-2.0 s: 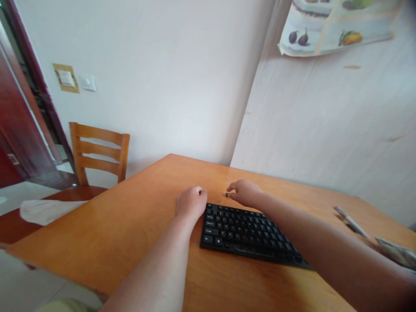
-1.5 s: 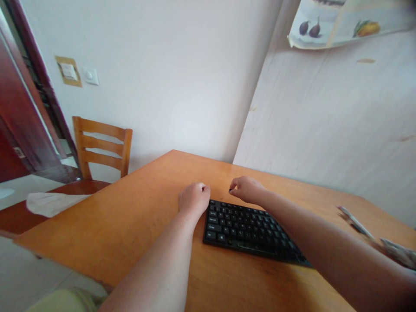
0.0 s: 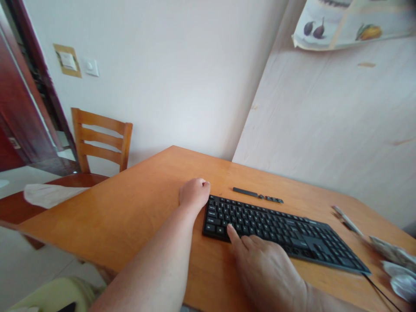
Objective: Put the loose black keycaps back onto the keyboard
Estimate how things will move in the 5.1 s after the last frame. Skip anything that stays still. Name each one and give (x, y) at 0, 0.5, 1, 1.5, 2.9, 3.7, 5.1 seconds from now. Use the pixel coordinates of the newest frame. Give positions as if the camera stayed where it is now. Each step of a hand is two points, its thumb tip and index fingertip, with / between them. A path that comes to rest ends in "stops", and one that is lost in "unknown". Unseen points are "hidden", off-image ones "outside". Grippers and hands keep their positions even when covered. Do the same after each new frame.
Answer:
right hand: (248, 257)/(228, 229) (251, 266)/(230, 230) (249, 266)/(230, 227) (240, 240)/(229, 232) (238, 238)/(231, 238) (237, 235)/(229, 243) (255, 255)/(237, 242)

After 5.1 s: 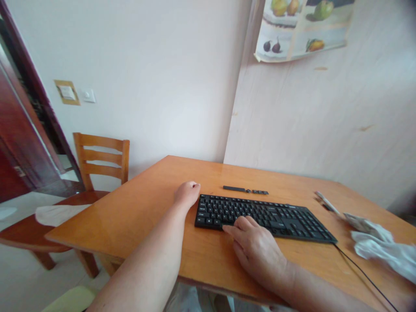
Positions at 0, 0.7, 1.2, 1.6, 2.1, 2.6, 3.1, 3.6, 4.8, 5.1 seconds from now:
long black spacebar keycap: (234, 189) (234, 189) (234, 189) (232, 189) (236, 204) (238, 222) (235, 225) (236, 225) (237, 222) (237, 222)
left hand: (199, 186)/(200, 192) (199, 186)/(199, 191) (199, 185)/(199, 190) (200, 186)/(199, 191) (204, 184)/(203, 190) (223, 202)/(218, 191) (230, 222)/(224, 194) (230, 224)/(224, 194) (230, 232)/(228, 196) (227, 227)/(227, 196)
right hand: (238, 237)/(224, 230) (241, 222)/(231, 218) (241, 188)/(238, 185) (236, 189)/(234, 189) (241, 207)/(241, 208) (244, 224)/(243, 227) (241, 226)/(242, 229) (249, 224)/(247, 232) (284, 184)/(279, 187) (302, 193)/(297, 195)

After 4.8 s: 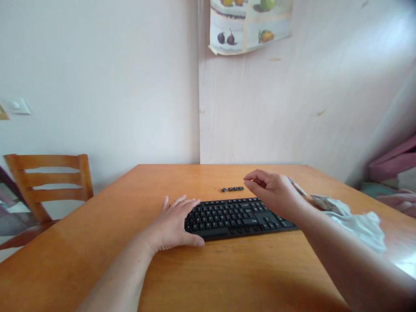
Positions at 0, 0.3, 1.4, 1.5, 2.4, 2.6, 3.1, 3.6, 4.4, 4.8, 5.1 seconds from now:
small black keycap: (224, 190) (224, 190) (224, 190) (224, 190) (224, 190) (224, 190) (222, 189) (227, 189) (227, 223) (225, 225) (224, 224)
left hand: (202, 244)/(201, 202) (201, 238)/(200, 202) (214, 236)/(218, 233) (213, 235)/(218, 230) (220, 189)/(221, 190) (220, 191)/(222, 190) (221, 191)/(222, 191) (227, 191)/(229, 188) (229, 226)/(232, 224) (226, 227)/(229, 224) (225, 227)/(227, 225)
right hand: (249, 182)/(246, 185) (271, 186)/(267, 189) (286, 181)/(281, 184) (286, 181)/(281, 186) (277, 188)/(275, 192) stops

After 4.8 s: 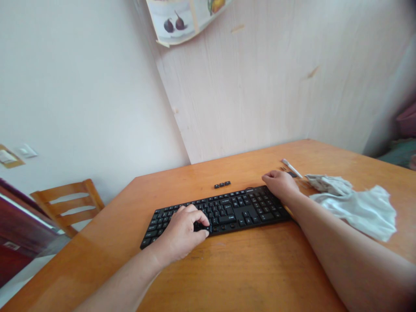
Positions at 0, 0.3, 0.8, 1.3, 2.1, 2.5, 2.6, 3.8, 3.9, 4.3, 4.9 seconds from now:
small black keycap: (216, 186) (216, 186) (216, 186) (216, 186) (216, 186) (216, 186) (216, 186) (215, 186) (214, 185) (211, 210) (214, 226)
left hand: (204, 232)/(207, 228) (203, 231)/(206, 229) (205, 231)/(205, 229) (206, 242)/(212, 230) (197, 217)/(200, 213) (207, 190)/(209, 189) (213, 187)/(213, 186) (216, 187)/(214, 188) (215, 187)/(213, 188) (212, 213)/(211, 212) (215, 229)/(215, 230)

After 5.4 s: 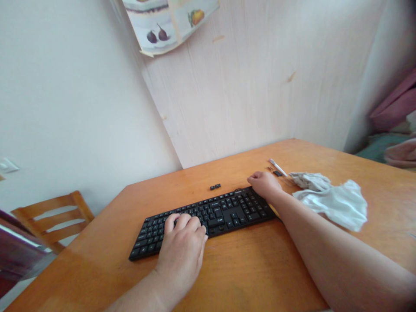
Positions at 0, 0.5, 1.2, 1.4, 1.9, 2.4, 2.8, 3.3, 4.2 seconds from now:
small black keycap: (213, 188) (213, 188) (213, 188) (213, 188) (213, 188) (210, 188) (207, 209) (211, 228) hidden
left hand: (206, 235)/(206, 242) (217, 252)/(213, 234) (196, 203)/(196, 200) (203, 194)/(203, 192) (213, 190)/(211, 187) (209, 191)/(209, 189) (207, 211)/(207, 210) (211, 231)/(211, 230) (210, 236)/(211, 235)

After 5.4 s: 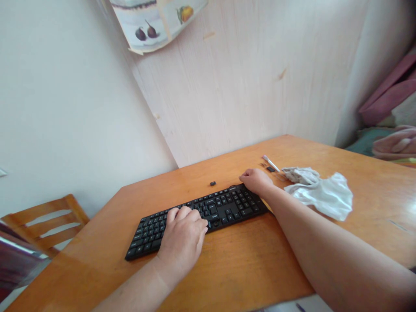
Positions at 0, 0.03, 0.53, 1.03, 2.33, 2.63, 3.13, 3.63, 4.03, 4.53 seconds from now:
small black keycap: (213, 184) (213, 184) (213, 184) (213, 184) (213, 184) (213, 184) (213, 183) (213, 181) (208, 194) (224, 244)
left hand: (205, 227)/(206, 233) (205, 227)/(205, 233) (209, 227)/(207, 235) (203, 225)/(204, 226) (210, 228)/(208, 223) (199, 197)/(200, 196) (212, 184)/(213, 183) (212, 183)/(213, 183) (210, 196)/(211, 196) (212, 219)/(215, 222)

